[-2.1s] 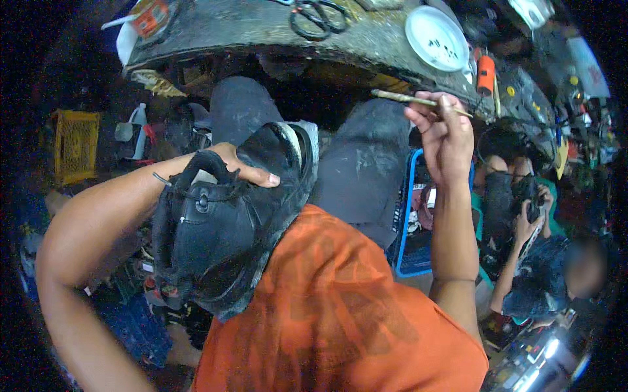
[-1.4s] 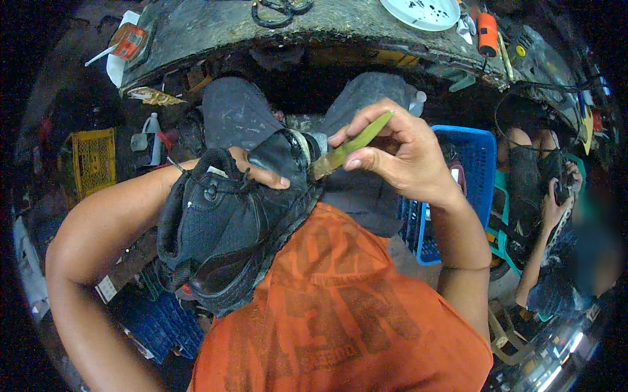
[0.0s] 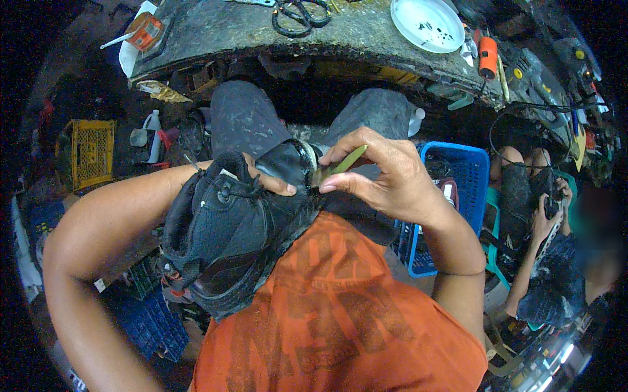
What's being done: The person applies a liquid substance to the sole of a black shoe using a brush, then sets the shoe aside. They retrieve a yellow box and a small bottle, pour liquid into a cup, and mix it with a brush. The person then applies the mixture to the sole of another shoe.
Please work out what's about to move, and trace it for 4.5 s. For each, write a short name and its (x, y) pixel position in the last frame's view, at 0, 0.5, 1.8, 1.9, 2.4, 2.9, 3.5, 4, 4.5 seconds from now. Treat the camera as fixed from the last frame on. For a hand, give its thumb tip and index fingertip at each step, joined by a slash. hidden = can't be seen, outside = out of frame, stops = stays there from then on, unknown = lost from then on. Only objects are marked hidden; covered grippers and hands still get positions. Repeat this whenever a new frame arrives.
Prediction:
black boot: (238, 231) (237, 231) (238, 227) (238, 227) (241, 228) (242, 228) (240, 226) (237, 204) (388, 127)
green-handled glue brush: (338, 167) (331, 167) (346, 132) (345, 135) (344, 129) (338, 116) (386, 93) (415, 137) (503, 164)
left hand: (286, 192)/(276, 184) (287, 194)/(276, 187) (287, 195)/(273, 192) (288, 195)/(273, 191) (290, 194)/(274, 192) (289, 195)/(276, 188) (287, 191)/(268, 190) (283, 166)/(276, 157) (408, 59)/(410, 71)
right hand: (325, 186)/(331, 160) (321, 187)/(325, 163) (327, 154)/(333, 131) (331, 149)/(339, 125) (331, 146)/(338, 122) (326, 129)/(334, 107) (385, 73)/(383, 73) (406, 137)/(406, 127) (488, 175)/(488, 166)

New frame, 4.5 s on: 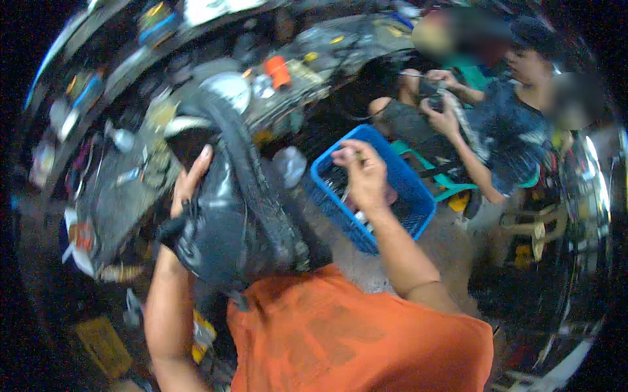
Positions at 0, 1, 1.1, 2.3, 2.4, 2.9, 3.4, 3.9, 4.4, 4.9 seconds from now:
black boot: (235, 201) (255, 203) (254, 203) (280, 211) (279, 210) (292, 221) (287, 221) (284, 219) (282, 200) (281, 194)
green-handled glue brush: (324, 140) (434, 77) (429, 81) (331, 171) (331, 166) (340, 163) (338, 162) (338, 163) hidden hidden
left hand: (206, 156)/(221, 156) (219, 223)/(232, 221) (219, 223)/(232, 222) (205, 248)/(202, 256) (215, 237)/(206, 220) (253, 245)/(239, 207) (242, 251)/(225, 219) (231, 260)/(213, 227) (167, 281)/(163, 273) (205, 209)/(226, 198)
right hand: (345, 150)/(340, 145) (446, 73)/(446, 67) (422, 86)/(421, 80) (347, 162)/(336, 166) (346, 160)/(334, 163) (364, 177)/(349, 174) (362, 174)/(348, 171) (360, 168)/(346, 167) (349, 166)/(342, 163) (360, 165)/(342, 159)

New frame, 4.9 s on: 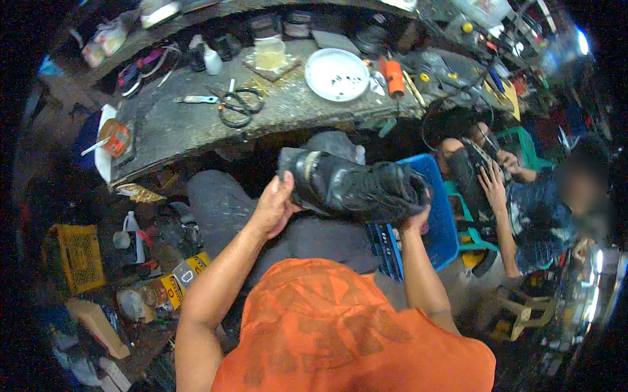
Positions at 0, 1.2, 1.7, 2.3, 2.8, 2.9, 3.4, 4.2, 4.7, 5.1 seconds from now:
black boot: (353, 186) (149, 142) hidden hidden hidden hidden hidden hidden hidden hidden
green-handled glue brush: hidden (397, 160) (417, 165) (435, 171) (390, 172) (378, 173) (305, 178) (208, 194) (218, 185) (265, 190)
left hand: (286, 169)/(304, 167) (130, 198)/(146, 171) unknown
right hand: (423, 190)/(410, 178) (411, 162)/(395, 157) (435, 171)/(421, 167) (440, 178)/(428, 172) (445, 187)/(436, 172) (441, 185)/(436, 172) (301, 206)/(306, 174) (362, 183)/(369, 169) (298, 198)/(299, 186) (277, 222)/(267, 221)

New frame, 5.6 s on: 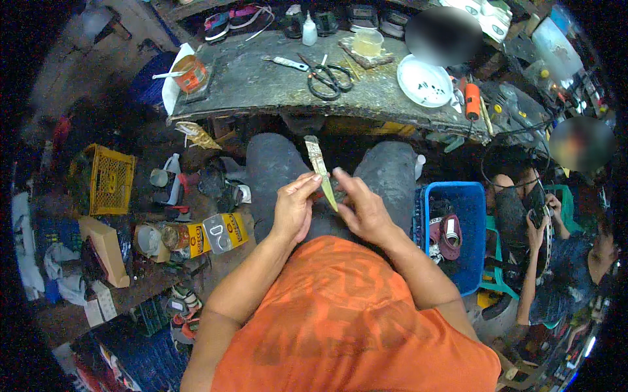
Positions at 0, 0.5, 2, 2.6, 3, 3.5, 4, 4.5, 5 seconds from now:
green-handled glue brush: (321, 172) (354, 145) (320, 145) (348, 149) (345, 153) (355, 149) (366, 145) (366, 143) (366, 149)
left hand: (318, 178)/(326, 175) (178, 143)/(187, 142) (195, 201)/(204, 197) (286, 179)/(256, 157) (278, 158)/(255, 141) (282, 173)/(259, 152) (274, 168)/(255, 155) (267, 181)/(263, 166) (289, 195)/(268, 165)
right hand: (334, 206)/(335, 172) (355, 150)/(355, 135) (280, 157)/(274, 152) (360, 147)/(351, 143) (357, 149)/(348, 146) (369, 147)/(359, 142) (381, 145)/(371, 138) stops

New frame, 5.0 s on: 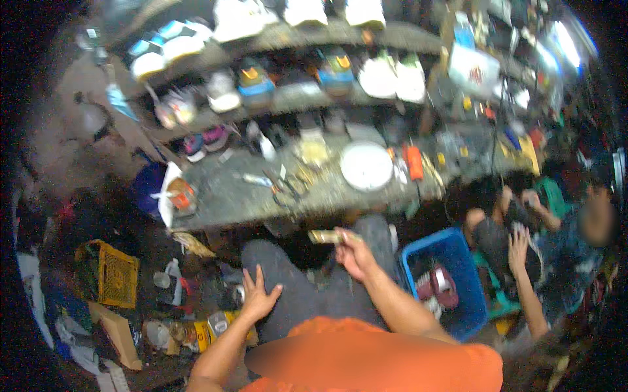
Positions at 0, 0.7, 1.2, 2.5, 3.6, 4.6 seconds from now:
green-handled glue brush: (333, 237) (325, 234) (349, 223) (339, 230) (337, 233) (357, 205)
clear glue cup on a square base: (313, 149) (313, 149) (313, 149) (313, 149) (313, 156) (323, 170)
left hand: (279, 288)/(257, 266) (289, 303)/(285, 295) (318, 306)/(320, 312) (266, 278)/(259, 261) (317, 170)/(307, 143) (299, 178)/(280, 147)
right hand: (344, 233)/(336, 229) (338, 234)/(331, 228) (356, 225)/(347, 218) (349, 228)/(343, 223) (351, 231)/(344, 225) (374, 221)/(367, 212)

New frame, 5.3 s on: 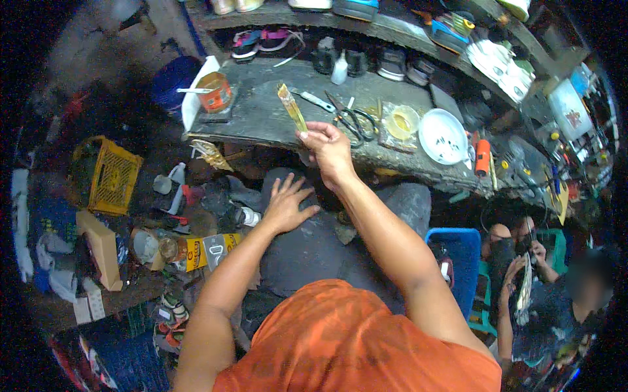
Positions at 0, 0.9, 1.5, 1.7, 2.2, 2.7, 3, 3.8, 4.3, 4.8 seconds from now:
green-handled glue brush: (293, 110) (342, 107) stops
yellow Greco tin can: (211, 251) (211, 251) (211, 251) (211, 251) (224, 252) (232, 236) (441, 336) (469, 283) (444, 280) (479, 189)
small metal can cap: hidden hidden hidden hidden hidden (168, 262) (271, 301) (343, 234) (322, 225) (318, 174)
left hand: (316, 211)/(310, 192) (270, 199)/(272, 180) (181, 250)/(176, 250) (213, 262)/(197, 256) (225, 252)/(198, 236) (187, 261)/(143, 202) (279, 312)/(325, 268) (349, 257)/(363, 226) (337, 232)/(332, 206) (312, 162)/(319, 170)
right hand: (300, 135)/(307, 127) (390, 291)/(391, 284) (424, 233)/(431, 215) (422, 255)/(423, 253) (421, 230)/(435, 212) (386, 259)/(418, 217) (346, 294)/(402, 238) (408, 294)/(458, 237) (392, 295)/(435, 237) (470, 232)/(527, 195)

